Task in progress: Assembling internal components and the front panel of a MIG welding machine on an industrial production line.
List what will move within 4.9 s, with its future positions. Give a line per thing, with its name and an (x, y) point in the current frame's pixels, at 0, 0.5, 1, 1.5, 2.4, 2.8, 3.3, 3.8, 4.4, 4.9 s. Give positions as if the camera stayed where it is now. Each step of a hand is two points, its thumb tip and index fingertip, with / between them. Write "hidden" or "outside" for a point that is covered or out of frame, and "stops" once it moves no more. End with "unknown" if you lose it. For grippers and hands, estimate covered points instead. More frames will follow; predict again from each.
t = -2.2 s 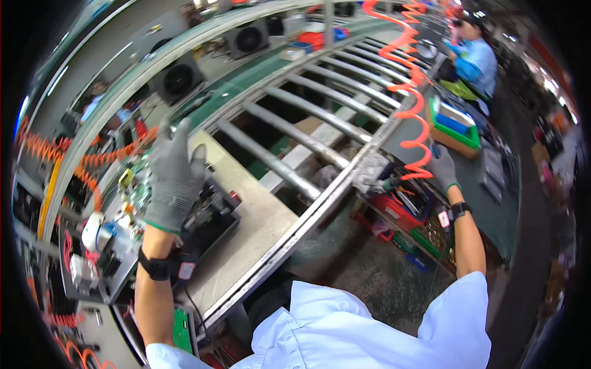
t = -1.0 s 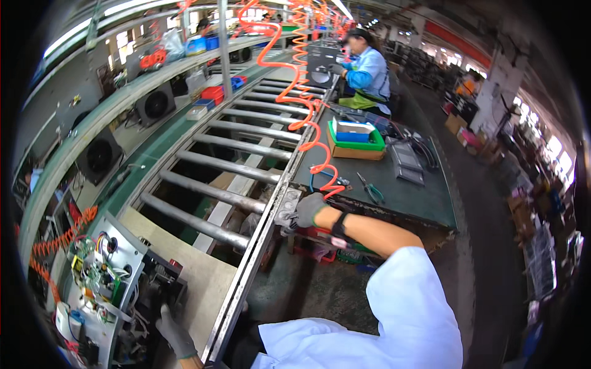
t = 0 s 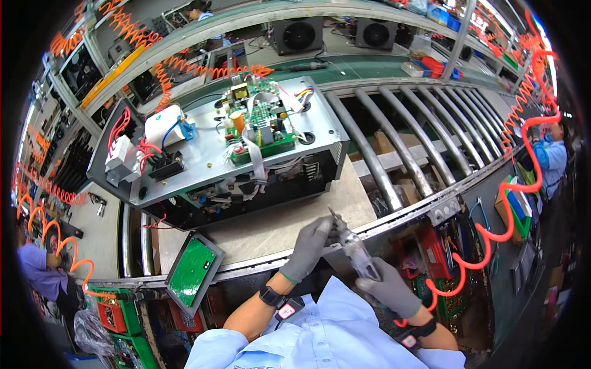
silver pneumatic screwdriver: (357, 254) (317, 223) (316, 223) (312, 220) (383, 277) (445, 218) hidden hidden (450, 230) (450, 230)
gray panel with green circuit board: (193, 272) (193, 272) (193, 272) (193, 272) (193, 272) (193, 272) (193, 272) (193, 272) (213, 271) (440, 293)
left hand: (330, 221)/(342, 221) (299, 184)/(312, 184) (300, 188)/(313, 189) (303, 185)/(312, 181) (293, 194)/(304, 199) (257, 246)/(267, 249) (127, 315)/(127, 311) (145, 316)/(146, 318) (200, 282)/(200, 275) (346, 299)/(344, 290)
right hand: (359, 285)/(362, 275) (316, 242)/(320, 244) (317, 243)/(321, 245) (319, 234)/(315, 245) (396, 294)/(394, 277) (439, 232)/(447, 223) (435, 212)/(445, 205) (297, 248)/(296, 235) (227, 268)/(229, 266) (453, 313)/(458, 303)

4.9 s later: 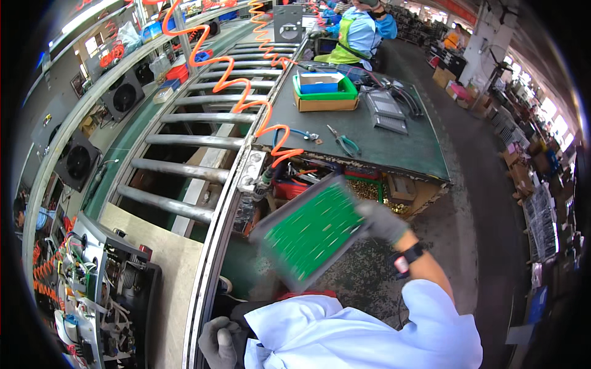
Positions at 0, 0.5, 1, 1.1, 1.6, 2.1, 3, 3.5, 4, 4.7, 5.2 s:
welding machine chassis with circuit boards: (97, 295) (97, 295) (97, 295) (97, 295) (97, 295) (100, 311) (100, 322) (103, 316) (98, 313) (83, 292) (89, 312)
gray panel with green circuit board: (309, 232) (425, 149) hidden hidden hidden hidden hidden hidden hidden (418, 154) (418, 154)
left hand: (222, 331)/(225, 322) (238, 318)/(236, 312) (185, 338)/(179, 333) (174, 350)/(168, 347) outside (150, 368)/outside outside unknown
right hand: (351, 224)/(345, 212) (441, 164)/(442, 157) (378, 122)/(382, 112) (320, 136)/(321, 123) (174, 251)/(159, 237) (140, 235)/(136, 233) (157, 273)/(154, 248) (156, 277)/(150, 244) (139, 266)/(138, 230) (106, 258)/(105, 245) (136, 357)/(114, 328)

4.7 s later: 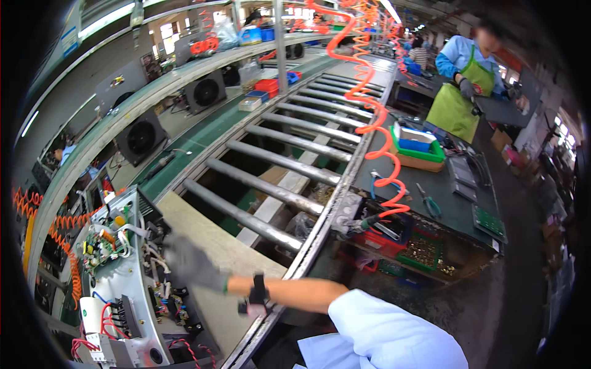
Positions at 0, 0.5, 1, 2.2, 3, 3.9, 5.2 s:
welding machine chassis with circuit boards: (125, 281) (125, 306) (144, 297) (157, 308) stops
silver pneumatic screwdriver: (358, 225) (358, 225) (358, 225) (355, 246) (286, 344) (280, 351) (299, 351)
right hand: (167, 255)/(168, 240) outside/(167, 339) (220, 283)/(214, 248) (367, 257)/(365, 253) (301, 363)/(301, 355) (292, 362)/(296, 363) outside/(311, 360)

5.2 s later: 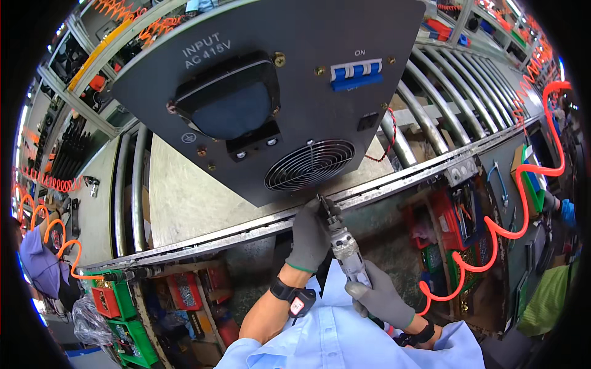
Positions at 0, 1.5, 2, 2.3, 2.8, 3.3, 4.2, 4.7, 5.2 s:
silver pneumatic screwdriver: (349, 256) (346, 235) (359, 244) (368, 243) (385, 252) (418, 245) (456, 181) hidden hidden
round wire fan grille: (310, 165) (313, 165) (308, 167) (311, 164) (309, 169) (307, 171) (284, 195) (290, 198) (273, 223)
left hand: (317, 201)/(329, 204) (302, 151)/(324, 148) (316, 158)/(320, 148) (329, 180)/(325, 146) (313, 160)/(312, 153) (307, 157)/(305, 159) (299, 180)/(304, 192) (296, 220)/(304, 225) (227, 261)/(231, 254)
right hand: (347, 286)/(347, 275) (366, 262)/(336, 274) (366, 281)/(358, 282) (372, 290)/(366, 272) (385, 292)/(383, 275) (423, 274)/(426, 250) (449, 187)/(458, 183) (323, 195)/(322, 194) (298, 221)/(293, 219)

